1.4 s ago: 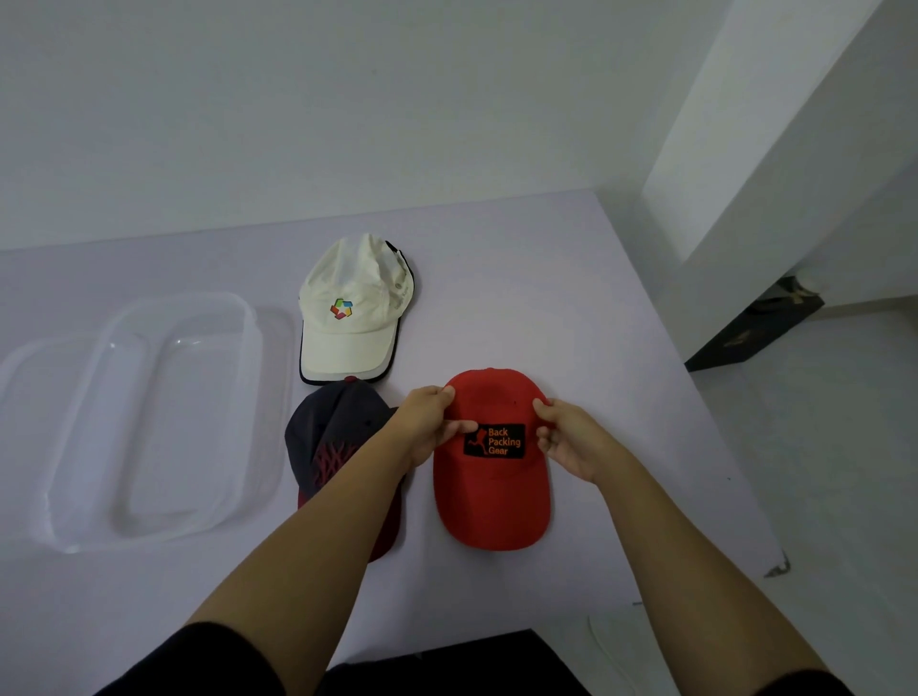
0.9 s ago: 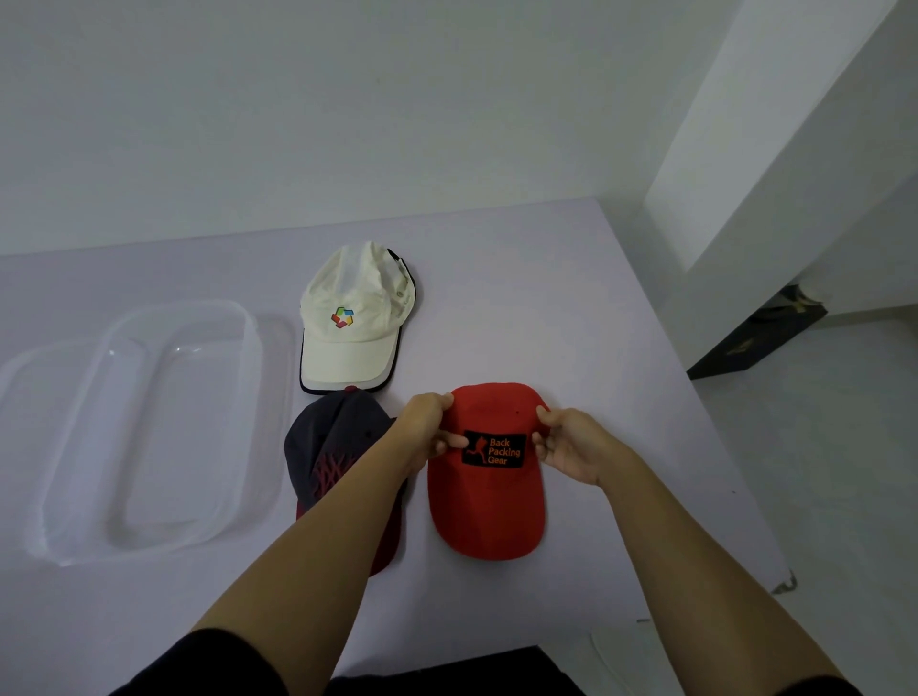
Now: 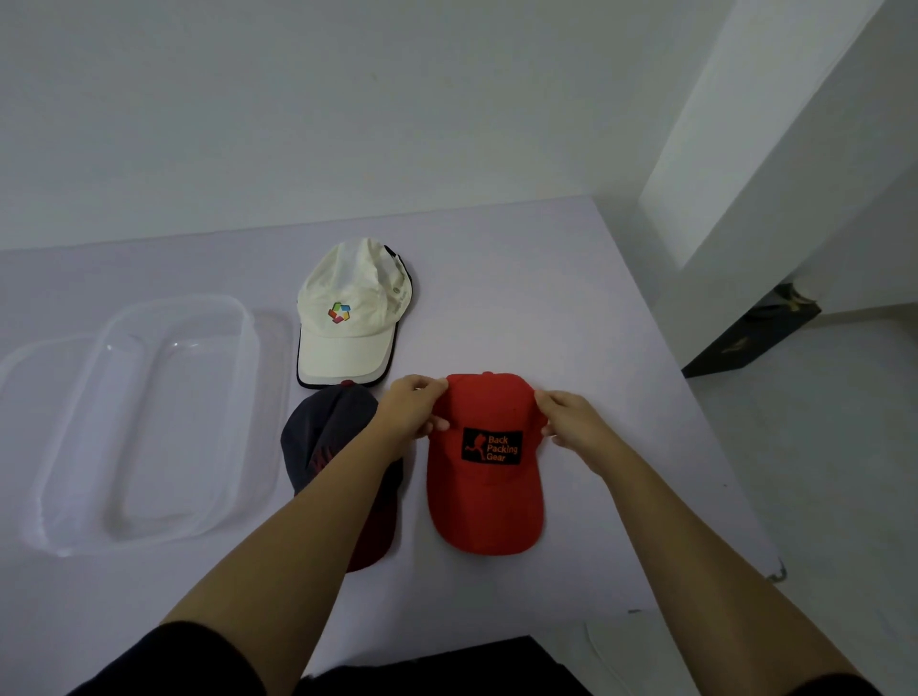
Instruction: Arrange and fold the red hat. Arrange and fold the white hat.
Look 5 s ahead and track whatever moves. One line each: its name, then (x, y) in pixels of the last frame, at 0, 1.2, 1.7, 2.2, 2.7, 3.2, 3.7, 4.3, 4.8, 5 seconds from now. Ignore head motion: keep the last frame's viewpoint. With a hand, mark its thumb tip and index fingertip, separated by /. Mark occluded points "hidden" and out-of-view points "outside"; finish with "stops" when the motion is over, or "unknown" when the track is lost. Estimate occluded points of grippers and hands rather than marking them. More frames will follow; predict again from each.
white cap with colorful logo: (351, 314) (351, 314) (351, 314) (351, 314) (351, 314) (346, 313) (350, 288) (322, 279) (321, 282) (335, 284)
left hand: (445, 378)/(447, 390) (435, 417)/(444, 417) (435, 421)/(448, 418) (423, 385)/(439, 382) (292, 316)/(306, 304) (301, 379)/(316, 324) (332, 336)/(324, 299) (309, 314)/(317, 296) (315, 338)/(307, 294) (274, 327)/(267, 264)
right hand: (534, 388)/(524, 400) (547, 417)/(537, 421) (542, 409)/(532, 412) (540, 381)/(542, 358) (393, 338)/(383, 316) (384, 374)/(364, 322) (367, 338)/(379, 291) (337, 319)/(333, 262) (354, 332)/(342, 272) (380, 344)/(357, 274)

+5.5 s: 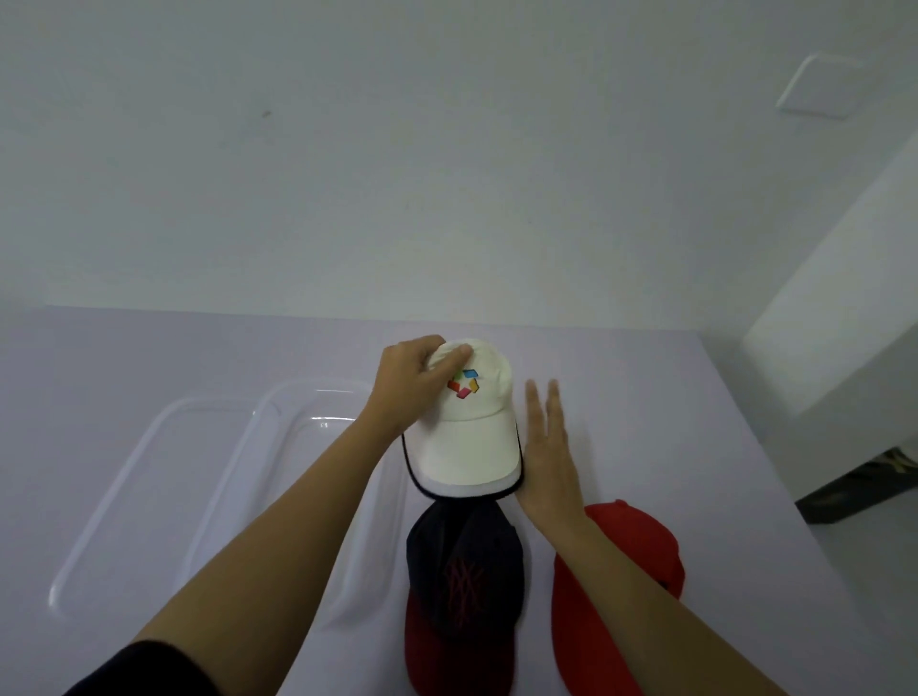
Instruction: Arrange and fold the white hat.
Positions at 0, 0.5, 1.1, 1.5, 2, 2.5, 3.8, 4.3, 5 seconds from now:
white cap with colorful logo: (463, 415) (469, 407) (489, 397) (475, 437) (499, 459) (495, 467) (484, 465) (480, 469) (474, 415)
left hand: (463, 345)/(449, 376) (461, 336)/(429, 367) (444, 348)/(466, 377) (454, 383)/(457, 401) (467, 407)/(454, 365) (489, 409)/(481, 419) (468, 395)/(476, 392) (446, 379)/(443, 414) (441, 428)/(450, 422)
right hand: (499, 444)/(539, 377) (525, 386)/(477, 389) (512, 398)/(494, 380) (523, 403)/(490, 413) (525, 406)/(528, 429) (540, 402)/(526, 422) (534, 422)/(502, 437) (539, 426)/(507, 441) (495, 436)/(511, 407)

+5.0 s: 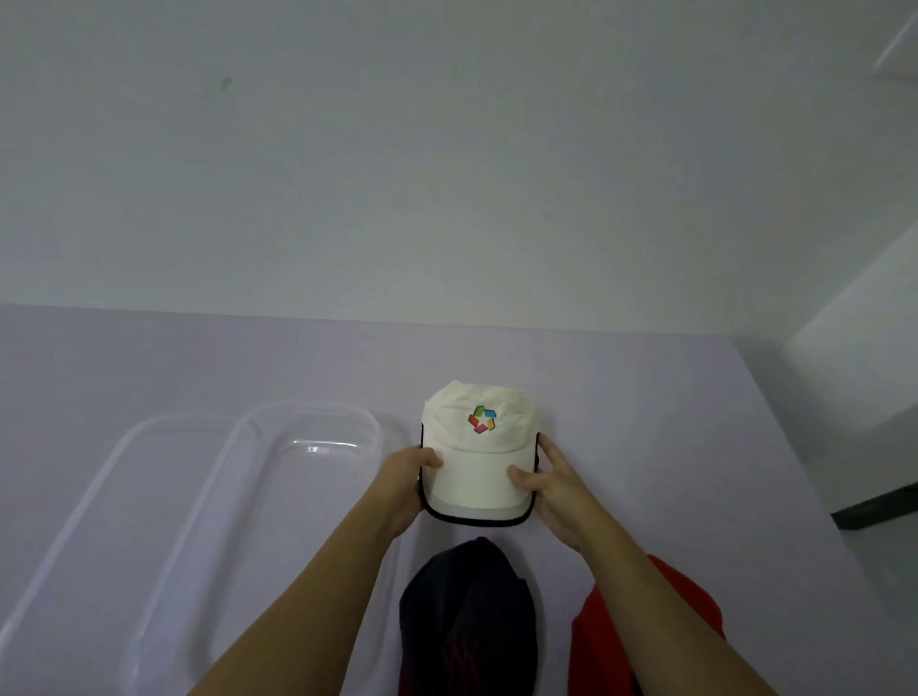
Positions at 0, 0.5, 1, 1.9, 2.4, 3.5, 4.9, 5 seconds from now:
red cap with black patch: (638, 646) (638, 646) (638, 646) (638, 646) (638, 646) (638, 646) outside outside
left hand: (440, 467)/(451, 458) (441, 461)/(432, 462) (458, 420)/(461, 396) (463, 411)/(461, 412) (463, 412)/(456, 416) (530, 457)/(536, 435) (633, 603)/(637, 617) (624, 599)/(630, 622)
right hand: (504, 476)/(523, 434) (500, 479)/(524, 442) (505, 430)/(507, 404) (504, 418)/(497, 408) (504, 408)/(508, 420) (661, 467)/(645, 471) (696, 597)/(669, 613) (693, 595)/(684, 640)

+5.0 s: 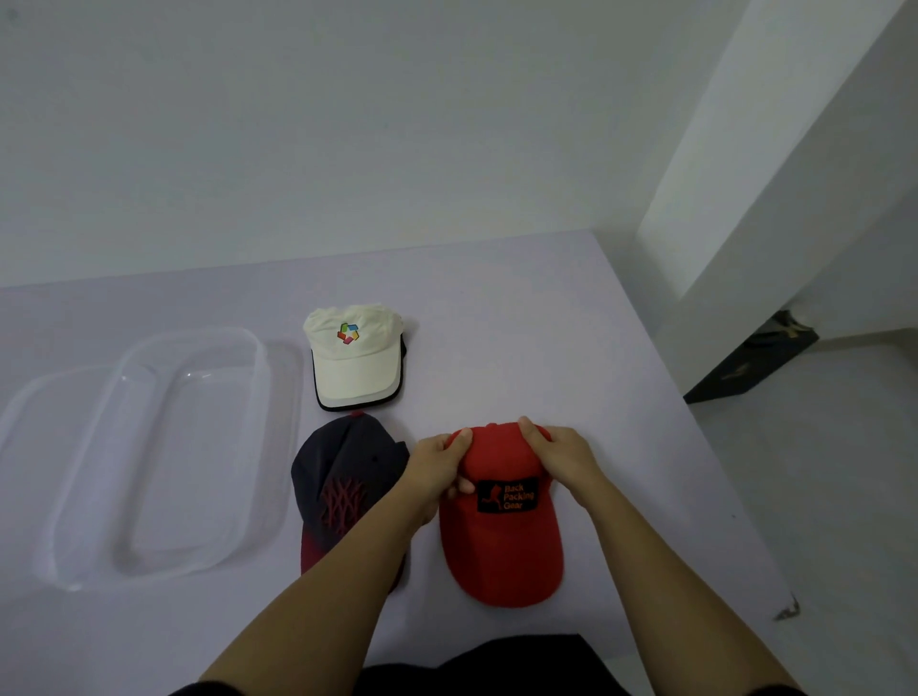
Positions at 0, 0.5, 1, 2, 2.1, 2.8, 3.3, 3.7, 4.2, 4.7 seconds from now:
red cap with black patch: (502, 512) (499, 502) (501, 498) (512, 494) stops
navy cap with maroon brim: (344, 504) (344, 504) (344, 504) (351, 519) (352, 523) (367, 507) (370, 507) (364, 510) (375, 500) (371, 504)
left hand: (465, 428)/(476, 447) (449, 451)/(446, 454) (436, 458)/(442, 467) (325, 452)/(322, 466) (321, 452)/(325, 469) (329, 439)/(351, 446) (331, 421)/(335, 456) (314, 403)/(346, 434) (341, 428)/(363, 416) (336, 424)/(339, 442)
right hand: (520, 416)/(520, 453) (518, 480)/(536, 439) (495, 515)/(539, 443) (355, 501)/(375, 469) (363, 494)/(375, 477) (383, 453)/(379, 436) (386, 422)/(380, 447) (405, 400)/(387, 435) (422, 387)/(392, 421) (412, 389)/(413, 438)

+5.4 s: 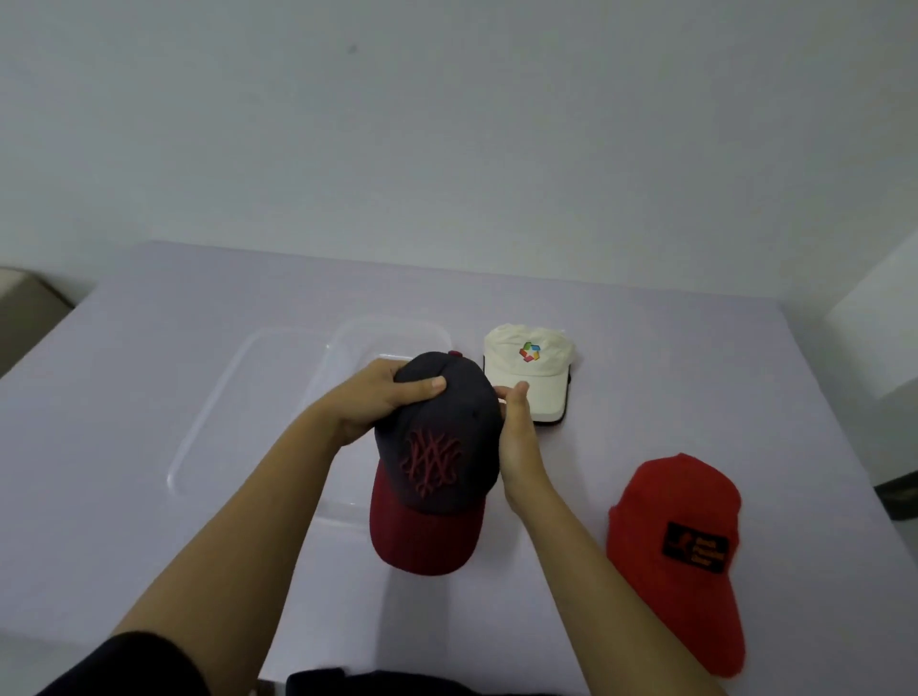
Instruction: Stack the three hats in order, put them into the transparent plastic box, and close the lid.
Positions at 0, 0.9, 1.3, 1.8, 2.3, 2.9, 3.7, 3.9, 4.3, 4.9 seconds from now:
red cap with black patch: (680, 557) (680, 557) (680, 557) (680, 557) (672, 553) (650, 559) (384, 314) (347, 300) (350, 297) (371, 359)
navy cap with maroon brim: (433, 462) (370, 447) (373, 449) (370, 447) (370, 447) (370, 447) (370, 447) (364, 448) (362, 454) (355, 455)
left hand: (447, 384)/(453, 383) (383, 390)/(380, 393) (379, 382)/(362, 366) (560, 394)/(551, 368) (702, 506)/(674, 491) (668, 503)/(659, 498) (367, 265)/(378, 261) (340, 259)/(352, 256) (338, 253)/(349, 252) (366, 340)/(376, 342)
right hand: (518, 382)/(480, 391) (420, 473)/(419, 476) (414, 464)/(426, 462) (610, 465)/(645, 451) (632, 544)/(727, 520) (616, 543)/(703, 520) (363, 373)/(453, 337) (342, 419)/(422, 369) (339, 443)/(395, 384) (330, 454)/(383, 380)

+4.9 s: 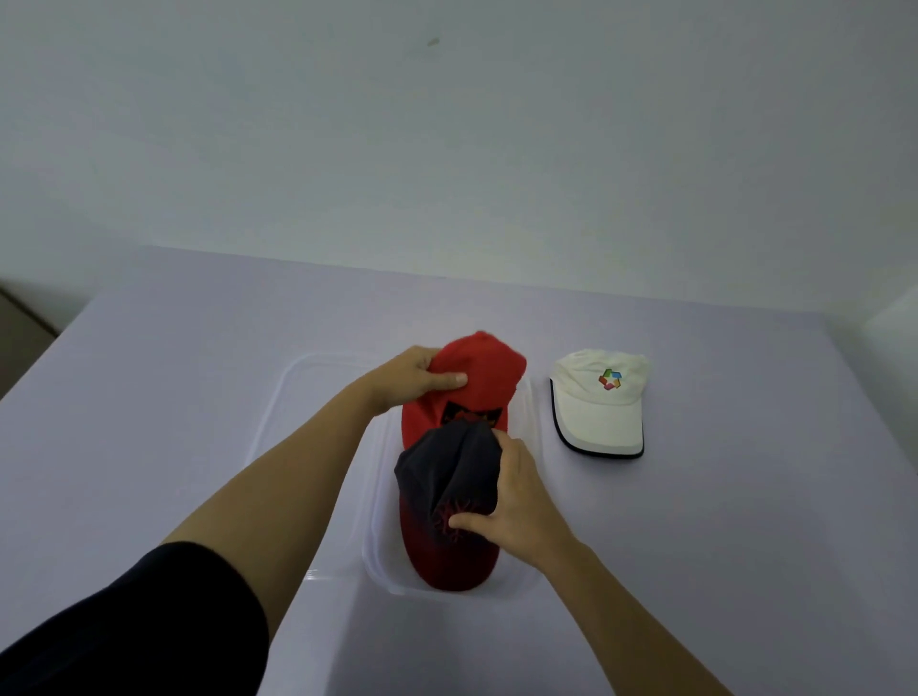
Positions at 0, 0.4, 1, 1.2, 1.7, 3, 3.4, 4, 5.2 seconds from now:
white cap with colorful logo: (600, 402) (600, 402) (600, 402) (600, 402) (600, 402) (600, 411) (608, 406) (525, 295) (504, 363)
navy cap with maroon brim: (450, 507) (451, 503) (454, 498) (453, 498) (451, 496) (470, 511) (470, 511) (470, 511) (453, 508)
left hand: (467, 381)/(471, 380) (462, 407)/(465, 414) (435, 398)/(445, 375) (436, 402)/(447, 375) (448, 434)/(442, 388) (615, 383)/(599, 366) (625, 375)/(612, 376) (522, 269)/(505, 273) (489, 375)/(469, 369)
right hand: (444, 517)/(486, 425) (444, 503)/(491, 413) (451, 491)/(508, 387) (453, 483)/(513, 380) (455, 471)/(503, 387) (585, 436)/(635, 394) (592, 427)/(645, 386) (487, 445)/(524, 383) (462, 493)/(496, 408)

